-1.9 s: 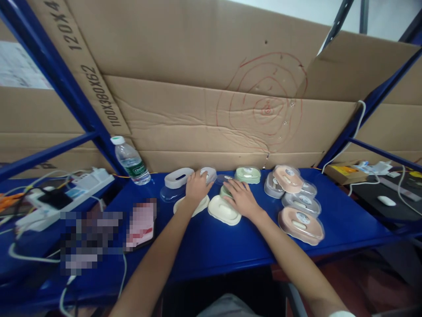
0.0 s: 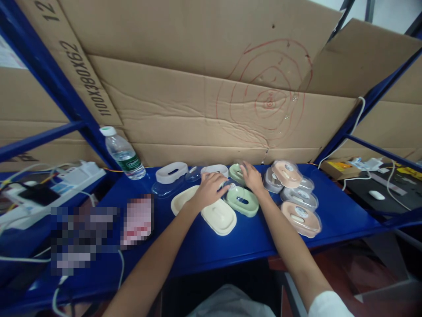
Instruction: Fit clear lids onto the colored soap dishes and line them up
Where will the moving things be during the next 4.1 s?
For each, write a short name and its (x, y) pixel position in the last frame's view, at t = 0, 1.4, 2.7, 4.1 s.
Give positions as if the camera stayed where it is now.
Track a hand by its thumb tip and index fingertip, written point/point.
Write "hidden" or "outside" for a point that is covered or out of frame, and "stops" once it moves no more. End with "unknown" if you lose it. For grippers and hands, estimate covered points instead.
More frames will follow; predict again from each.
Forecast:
pink slotted soap tray: (287, 173) (284, 169) (225, 176) (187, 170)
clear plastic lid: (247, 171) (256, 172) stops
left hand: (228, 185)/(229, 181) (236, 195)/(241, 183) (226, 187)/(221, 185) (242, 207)/(245, 201)
right hand: (242, 168)/(243, 162) (274, 172)/(289, 162) (239, 163)/(235, 157) (296, 228)/(295, 206)

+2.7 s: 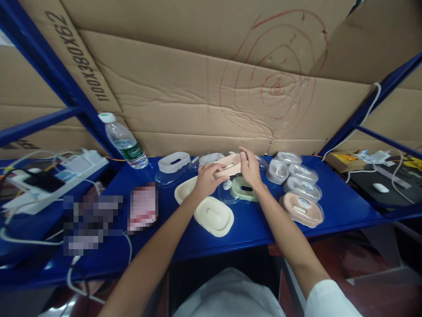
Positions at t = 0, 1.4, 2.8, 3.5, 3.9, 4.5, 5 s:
pink slotted soap tray: (228, 166) (191, 160) stops
pink slotted soap tray: (303, 210) (295, 208) (220, 165) (236, 159) (233, 161) stops
grey slotted soap tray: (303, 189) (303, 189) (303, 189) (303, 189) (296, 188) (281, 191) (228, 158)
clear plastic lid: (303, 207) (297, 206) (242, 176) hidden hidden hidden hidden
clear plastic lid: (304, 187) (304, 187) (304, 187) (304, 187) (296, 186) (282, 190) (228, 156)
left hand: (229, 178)/(224, 175) (245, 197)/(249, 191) (229, 173)/(217, 149) (220, 173)/(216, 157) (219, 175)/(216, 161) (228, 176)/(228, 167) (229, 174)/(215, 151)
right hand: (243, 153)/(238, 148) (297, 218)/(297, 198) (233, 169)/(226, 167) (250, 164)/(243, 155) (296, 188)/(299, 178) (283, 198)/(289, 186) (232, 171)/(229, 156)

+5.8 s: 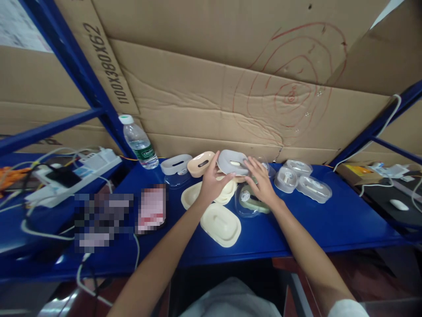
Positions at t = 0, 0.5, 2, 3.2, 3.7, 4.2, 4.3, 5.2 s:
grey slotted soap tray: (233, 163) (244, 159) (273, 160) stops
grey slotted soap tray: (286, 180) (286, 180) hidden hidden (282, 185) (281, 186) (280, 186) (232, 167)
clear plastic lid: (286, 178) (286, 178) (284, 168) (242, 191) (243, 195) (241, 195) stops
cream soap dish base: (225, 192) (225, 192) hidden (201, 185) (199, 187) (199, 187) (199, 187) hidden
cream soap dish base: (226, 188) (226, 188) hidden (209, 184) hidden hidden hidden hidden
cream soap dish base: hidden (234, 170) (234, 178) (219, 180) (216, 181) (215, 184) (215, 184) hidden
left hand: (236, 173)/(220, 151) (236, 177)/(225, 152) (243, 190)/(245, 177) (241, 186)/(244, 178) (245, 191)/(248, 186) (245, 190)/(247, 189) (244, 190)/(247, 189) (238, 176)/(227, 156)
right hand: (245, 178)/(243, 160) (253, 171)/(247, 164) (284, 165)/(284, 161) (265, 175)/(265, 170) (275, 196)/(275, 177) unknown

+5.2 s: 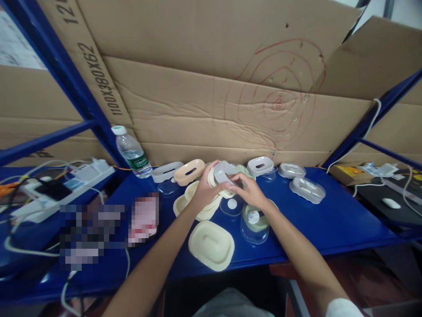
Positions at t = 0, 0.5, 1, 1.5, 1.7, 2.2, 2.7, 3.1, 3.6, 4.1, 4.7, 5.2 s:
green slotted soap tray: (258, 216) (258, 216) (258, 216) (285, 198) (282, 199) stops
cream soap dish base: (212, 246) (212, 246) (212, 246) (215, 244) (231, 235) (241, 233) stops
grey slotted soap tray: (224, 173) (236, 164) (239, 167) stops
grey slotted soap tray: (307, 190) (307, 190) (307, 190) (307, 190) (307, 190) (307, 189) (238, 163) (217, 160) (208, 160) (211, 159) (229, 157) (228, 158)
clear plastic lid: (255, 225) (255, 225) (255, 225) (273, 201) (260, 196) stops
clear plastic lid: (308, 188) (308, 188) (308, 188) (308, 188) (308, 188) (307, 187) (240, 161) (220, 157) (233, 158) hidden hidden hidden
cream soap dish base: (216, 179) (220, 174) (231, 198) stops
left hand: (230, 181)/(220, 161) (219, 174)/(213, 158) (231, 193)/(232, 183) (219, 265)/(223, 246) (232, 264)/(239, 244) (239, 261)/(248, 243) (241, 177)/(220, 148) (218, 167)/(203, 152) (210, 166)/(192, 151) (211, 165)/(194, 149) (210, 173)/(201, 161) (209, 172)/(198, 161)
right hand: (228, 186)/(229, 181) (244, 175)/(238, 170) (269, 178)/(264, 172) (271, 210)/(274, 194) (282, 197)/(283, 183) (310, 196)/(314, 186) (252, 169)/(249, 156) (227, 166)/(222, 152) (230, 160)/(232, 149) (218, 165)/(215, 162) (233, 161)/(231, 158) (291, 169)/(294, 162)

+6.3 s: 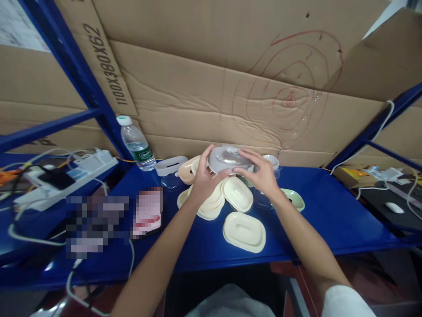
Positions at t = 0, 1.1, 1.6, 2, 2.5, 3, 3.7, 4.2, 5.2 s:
green slotted soap tray: (291, 200) (291, 200) (291, 200) (291, 200) (291, 200) (291, 200) (291, 200) (291, 200) (301, 219)
cream soap dish base: (244, 232) (244, 232) (244, 232) (244, 232) (244, 232) (244, 232) (245, 232) (238, 241) (236, 245)
grey slotted soap tray: (230, 161) (217, 158) (235, 142) (227, 150) (209, 150) (199, 154) stops
cream soap dish base: hidden (214, 165) (209, 156) (199, 157) (190, 163) stops
left hand: (230, 171)/(212, 145) (218, 163)/(203, 142) (210, 159)/(195, 146) (200, 159)/(192, 153) (189, 158)/(185, 154) (174, 150)/(177, 146) (196, 222)/(202, 208) (226, 263)/(232, 252) (224, 263)/(230, 250)
right hand: (236, 168)/(238, 153) (224, 161)/(219, 159) (235, 149)/(233, 145) (228, 157)/(225, 152) (208, 156)/(208, 153) (204, 216)/(196, 202) (216, 266)/(207, 248) (254, 262)/(240, 250) (301, 237)/(298, 225)

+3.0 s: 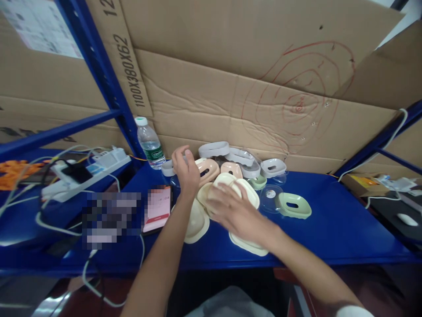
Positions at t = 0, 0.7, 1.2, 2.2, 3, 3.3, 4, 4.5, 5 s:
green slotted soap tray: (293, 205) (293, 205) (293, 205) (308, 225) (244, 243) (245, 243) (243, 244) (240, 245) (289, 231)
cream soap dish base: (249, 240) (252, 234) (245, 243) (242, 246) (242, 245) (242, 244) (241, 245) hidden hidden
clear plastic lid: (270, 198) (270, 198) (270, 198) (270, 198) (270, 198) (272, 199) (278, 225) (241, 243) (288, 229)
left hand: (186, 150)/(188, 147) (205, 220)/(212, 208) (232, 263)/(239, 253) (230, 263)/(236, 250) (231, 268)/(237, 251) (230, 266)/(237, 252) (225, 262)/(226, 235) (224, 264)/(223, 231) (198, 249)/(203, 233)
right hand: (213, 215)/(206, 201) (223, 266)/(214, 247) (260, 265)/(246, 252) (307, 243)/(304, 231) (257, 258)/(244, 244) (261, 209)/(264, 192) (282, 243)/(279, 222) (245, 276)/(237, 247) (289, 246)/(287, 223)

